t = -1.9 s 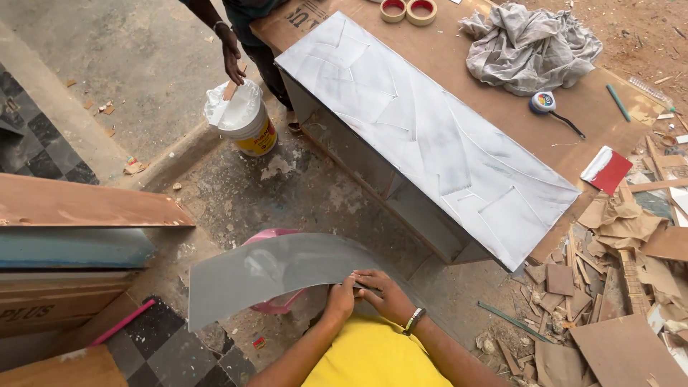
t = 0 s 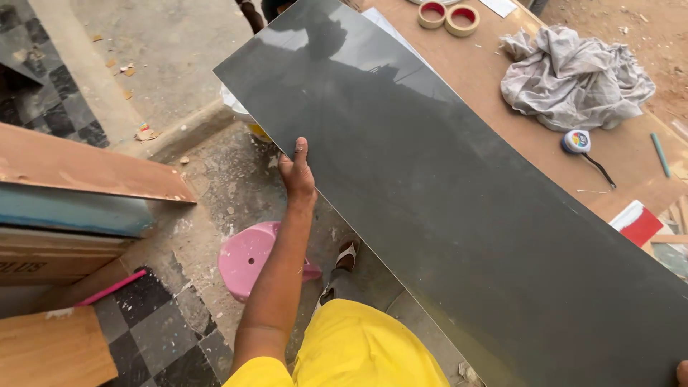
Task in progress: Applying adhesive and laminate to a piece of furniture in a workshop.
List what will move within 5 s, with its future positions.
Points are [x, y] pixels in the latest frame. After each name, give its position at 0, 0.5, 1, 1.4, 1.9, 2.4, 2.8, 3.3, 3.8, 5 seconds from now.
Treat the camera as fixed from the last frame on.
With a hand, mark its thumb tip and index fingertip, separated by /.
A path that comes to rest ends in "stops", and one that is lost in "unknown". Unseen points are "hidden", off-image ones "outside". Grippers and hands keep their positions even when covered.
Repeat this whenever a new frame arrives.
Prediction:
glossy dark grey laminate sheet: [451, 204] [466, 172] [472, 149] [486, 143] [462, 163] [441, 159] [434, 165] [436, 173] [437, 169] [432, 164]
left hand: [302, 141]/[301, 136] [339, 83]/[339, 84] [344, 81]/[345, 91] [384, 147]/[383, 144] [504, 282]/[497, 285] [504, 290]/[493, 285] [512, 311]/[485, 296] [522, 326]/[501, 307] [517, 326]/[498, 305] [514, 324]/[497, 303]

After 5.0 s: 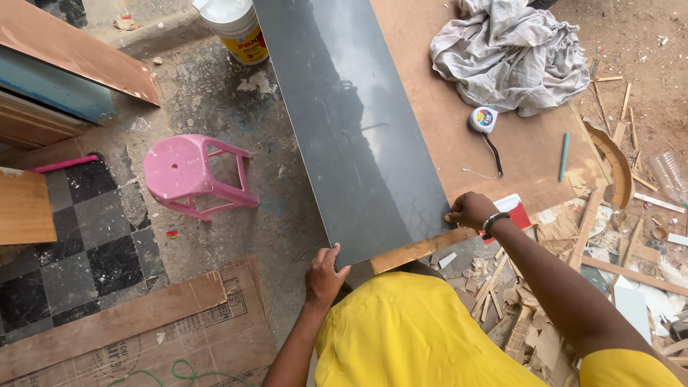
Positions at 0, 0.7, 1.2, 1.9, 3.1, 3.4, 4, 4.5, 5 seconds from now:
crumpled white cloth rag: [509, 57] [502, 45] [442, 93] [337, 176] [304, 0] [305, 36] outside outside outside
left hand: [348, 269]/[337, 245] [374, 247]/[338, 240] [376, 245]/[350, 207] [308, 268]/[308, 246] [243, 104]/[247, 97] [252, 39]/[252, 44] outside outside outside
right hand: [447, 220]/[457, 219] [502, 78]/[535, 44] unknown

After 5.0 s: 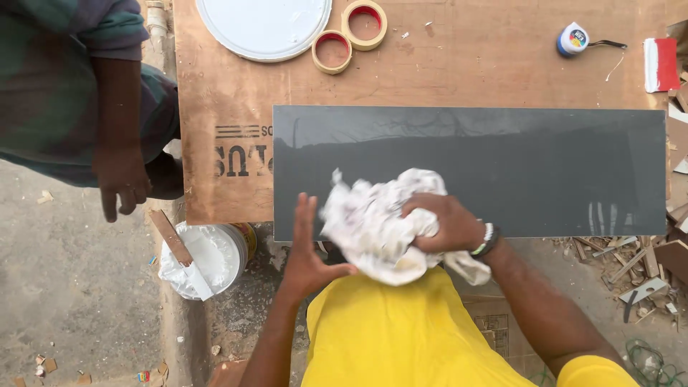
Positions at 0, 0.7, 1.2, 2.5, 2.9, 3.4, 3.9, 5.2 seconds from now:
crumpled white cloth rag: [387, 228] [434, 184] [443, 129] [434, 145] [671, 113] [553, 192] outside [363, 171]
left hand: [352, 267]/[304, 201] [428, 184]/[432, 170] [309, 200]/[270, 168] [400, 181]/[375, 154] [400, 178]/[375, 152] [402, 180]/[377, 153] [403, 179]/[380, 153] [365, 182]/[361, 176]
right hand: [418, 237]/[410, 212] [438, 206]/[459, 152] [433, 137]/[468, 110] [437, 160]/[454, 118] [656, 123]/outside [554, 201]/[587, 170] outside unknown

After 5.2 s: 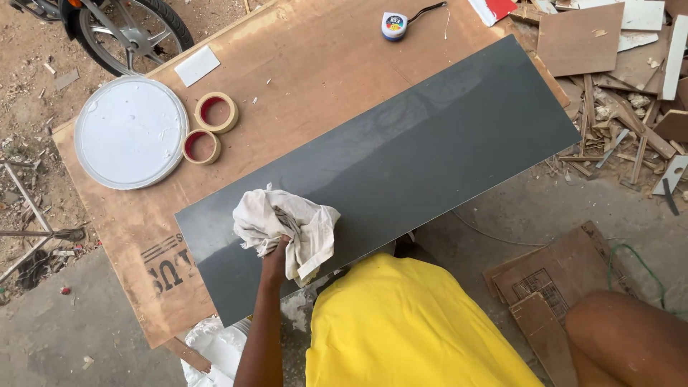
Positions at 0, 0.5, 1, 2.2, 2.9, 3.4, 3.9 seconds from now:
crumpled white cloth rag: [285, 228] [283, 230] [288, 217] [673, 113] [360, 258] outside [352, 170]
left hand: [288, 237]/[288, 232] [286, 236]/[283, 230] [294, 226]/[296, 226] [401, 185]/[389, 178] [347, 282]/[318, 276] outside [302, 282]/[302, 282]

